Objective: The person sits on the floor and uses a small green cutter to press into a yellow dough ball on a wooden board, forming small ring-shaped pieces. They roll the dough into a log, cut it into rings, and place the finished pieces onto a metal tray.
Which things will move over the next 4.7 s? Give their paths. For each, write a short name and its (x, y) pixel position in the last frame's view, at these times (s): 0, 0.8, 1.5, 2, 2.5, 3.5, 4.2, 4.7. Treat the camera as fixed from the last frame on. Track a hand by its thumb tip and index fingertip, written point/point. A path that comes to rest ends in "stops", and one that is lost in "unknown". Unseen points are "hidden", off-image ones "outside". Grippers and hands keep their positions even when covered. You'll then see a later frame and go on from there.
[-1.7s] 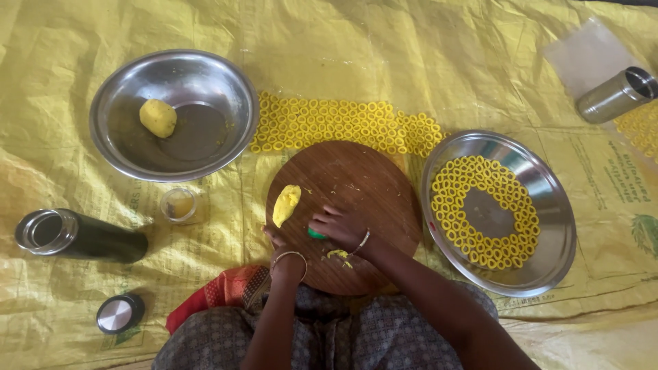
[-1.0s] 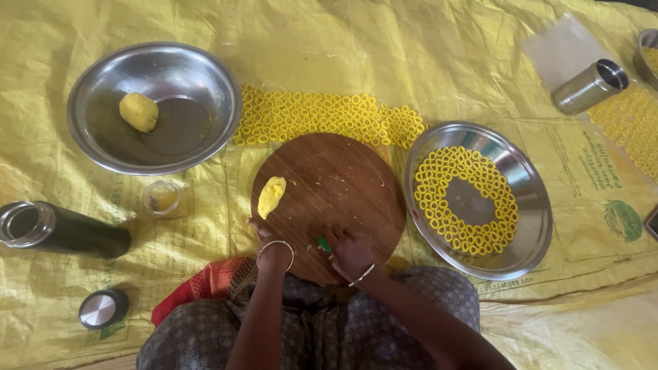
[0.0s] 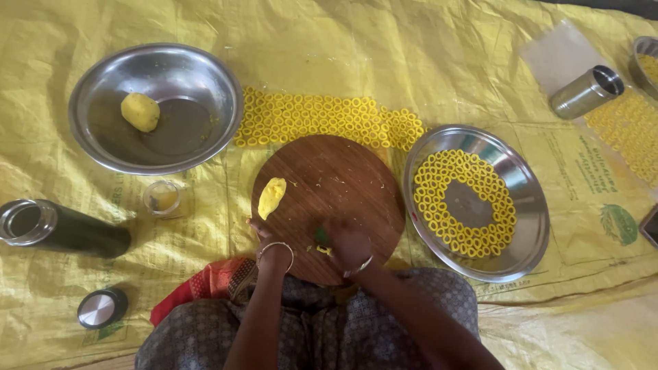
small green round cutter lid: (323, 236) (330, 238) (366, 222) (336, 250) (335, 241) (299, 245) (291, 252) (292, 247)
left hand: (284, 254)/(248, 222) (293, 244)/(244, 216) (295, 247)/(246, 220) (295, 244)/(246, 216) (292, 247)/(244, 218) (287, 255)/(249, 221) (277, 254)/(252, 219) (280, 252)/(243, 221)
right hand: (339, 237)/(325, 219) (342, 246)/(339, 221) (360, 241)/(365, 215) (348, 253)/(348, 233) (326, 258)/(332, 241) (307, 245)/(293, 239) (304, 256)/(285, 245) (303, 240)/(285, 234)

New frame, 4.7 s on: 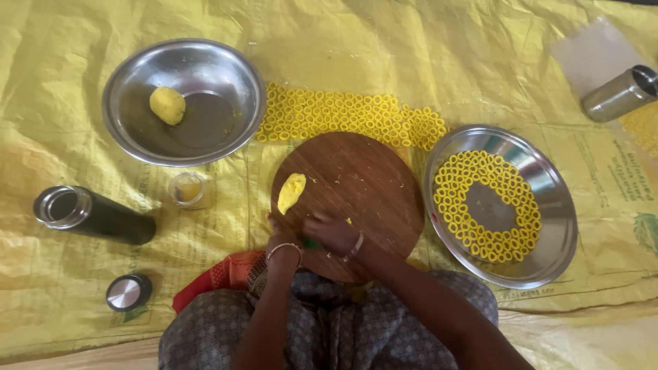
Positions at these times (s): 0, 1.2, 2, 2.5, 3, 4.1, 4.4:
small green round cutter lid: (311, 243) (354, 260) (313, 228) (356, 251) (350, 231) (369, 219) (365, 218)
left hand: (299, 247)/(264, 215) (293, 244)/(260, 219) (293, 243)/(260, 219) (292, 246)/(258, 216) (288, 243)/(258, 214) (369, 237)/(358, 229) (367, 234)/(354, 224)
right hand: (322, 236)/(305, 230) (362, 259)/(346, 247) (324, 230)/(309, 216) (373, 253)/(352, 238) (353, 251)/(348, 230) (370, 225)/(369, 219) (369, 227)/(364, 236)

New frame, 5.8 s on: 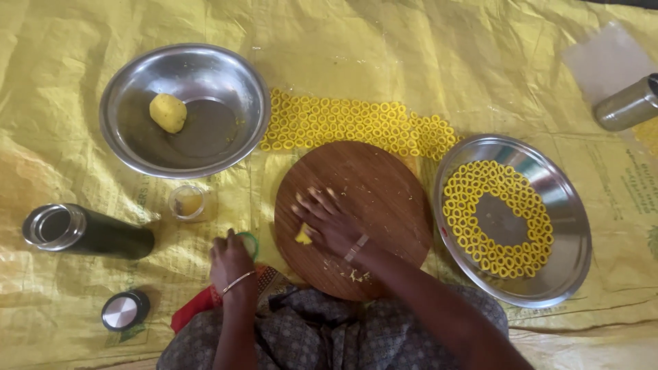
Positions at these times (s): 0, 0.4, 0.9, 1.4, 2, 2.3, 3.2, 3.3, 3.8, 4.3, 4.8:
elongated piece of yellow dough: (306, 230) (336, 237) (319, 219) (341, 238) (337, 239) (335, 236) (361, 235) (358, 231) (339, 192) (341, 207) (327, 214)
left hand: (241, 242)/(233, 231) (281, 242)/(266, 227) (277, 241)/(276, 229) (282, 240)/(273, 234) (284, 244)/(272, 233) (289, 242)/(269, 218) (298, 262)/(267, 228) (298, 261)/(268, 229) (292, 256)/(270, 243) (297, 255)/(282, 250) (299, 260)/(283, 246)
right hand: (303, 230)/(293, 204) (337, 272)/(324, 245) (291, 239)/(279, 215) (306, 264)/(293, 238) (323, 240)/(309, 210) (319, 228)/(314, 200) (372, 251)/(369, 221) (360, 249)/(366, 217) (316, 170)/(323, 145) (317, 217)/(314, 185) (300, 230)/(296, 200)

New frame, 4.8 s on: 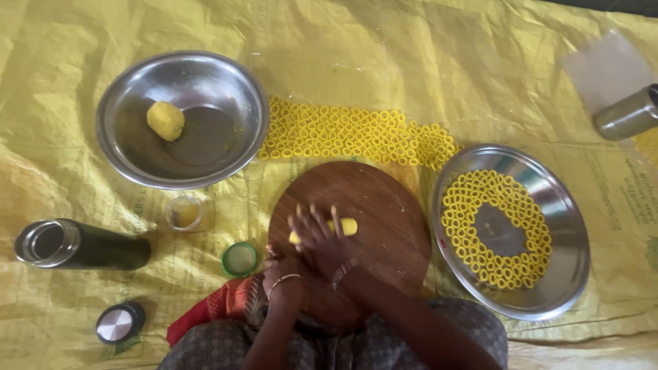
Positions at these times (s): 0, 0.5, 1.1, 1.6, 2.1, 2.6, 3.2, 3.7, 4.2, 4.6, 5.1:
elongated piece of yellow dough: (324, 230) (343, 193) (363, 249) (352, 189) (354, 218) (395, 204) (403, 243) (387, 203) (396, 279) (375, 221) (370, 262)
left hand: (293, 275)/(277, 259) (289, 269)/(269, 252) (298, 274)/(281, 262) (290, 271)/(270, 253) (290, 267)/(276, 262) (290, 263)/(278, 260) (297, 268)/(280, 256) (291, 267)/(274, 258) (295, 261)/(272, 246) (292, 261)/(275, 251) (295, 261)/(278, 255)
right hand: (296, 246)/(293, 216) (341, 170)/(350, 147) (370, 288)/(370, 254) (333, 159)/(338, 135) (348, 223)/(338, 200) (380, 192)/(392, 171) (392, 279)/(394, 247) (378, 183)/(389, 161) (402, 306)/(395, 277) (353, 186)/(366, 159) (350, 265)/(344, 252)

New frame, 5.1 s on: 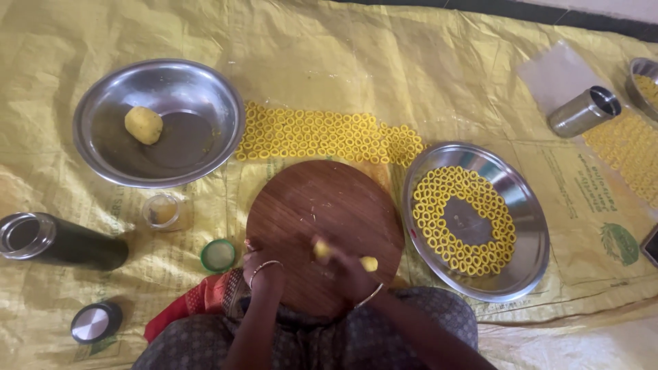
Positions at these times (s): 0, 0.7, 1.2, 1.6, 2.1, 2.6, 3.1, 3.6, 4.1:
small green round cutter lid: (219, 256) (219, 256) (219, 256) (213, 252) (298, 241) (309, 208) (316, 195) (323, 186) (300, 212)
elongated piece of yellow dough: (344, 257) (343, 208) (339, 269) (360, 203) (377, 204) stops
left hand: (273, 263)/(256, 258) (266, 262)/(252, 258) (262, 271)/(241, 242) (211, 263)/(192, 256) (282, 237)/(276, 241) (277, 279)/(262, 253) (276, 279)/(266, 260) (274, 267)/(261, 254) (274, 267)/(264, 256)
right hand: (326, 262)/(319, 250) (318, 173)/(330, 149) (330, 293)/(330, 271) (366, 227)/(355, 204) (304, 245)/(305, 220) (319, 212)/(316, 196) (320, 206)/(319, 197) (324, 206)/(322, 188) (314, 206)/(306, 198)

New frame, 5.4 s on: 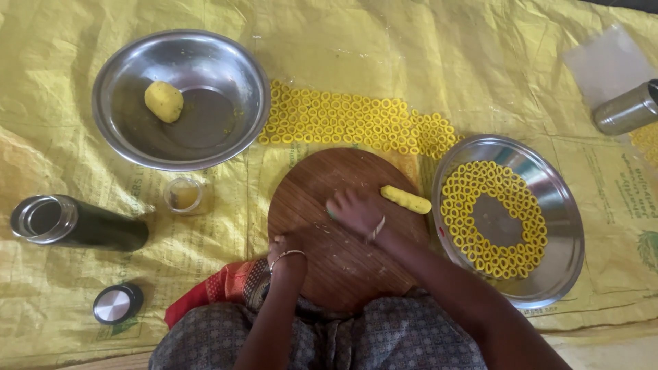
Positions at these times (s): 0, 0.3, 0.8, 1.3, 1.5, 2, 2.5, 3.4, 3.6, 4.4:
small green round cutter lid: (333, 211) (331, 201) (335, 217) (327, 238) (352, 173) (356, 197) (370, 233) (348, 182) (351, 235) (344, 247)
right hand: (345, 211)/(334, 198) (345, 205)/(334, 193) (350, 220)/(337, 209) (341, 244)/(330, 233) (359, 175)/(351, 160) (373, 206)/(360, 187) (382, 235)/(372, 224) (358, 192)/(348, 171) (363, 236)/(357, 220) (350, 265)/(352, 226)

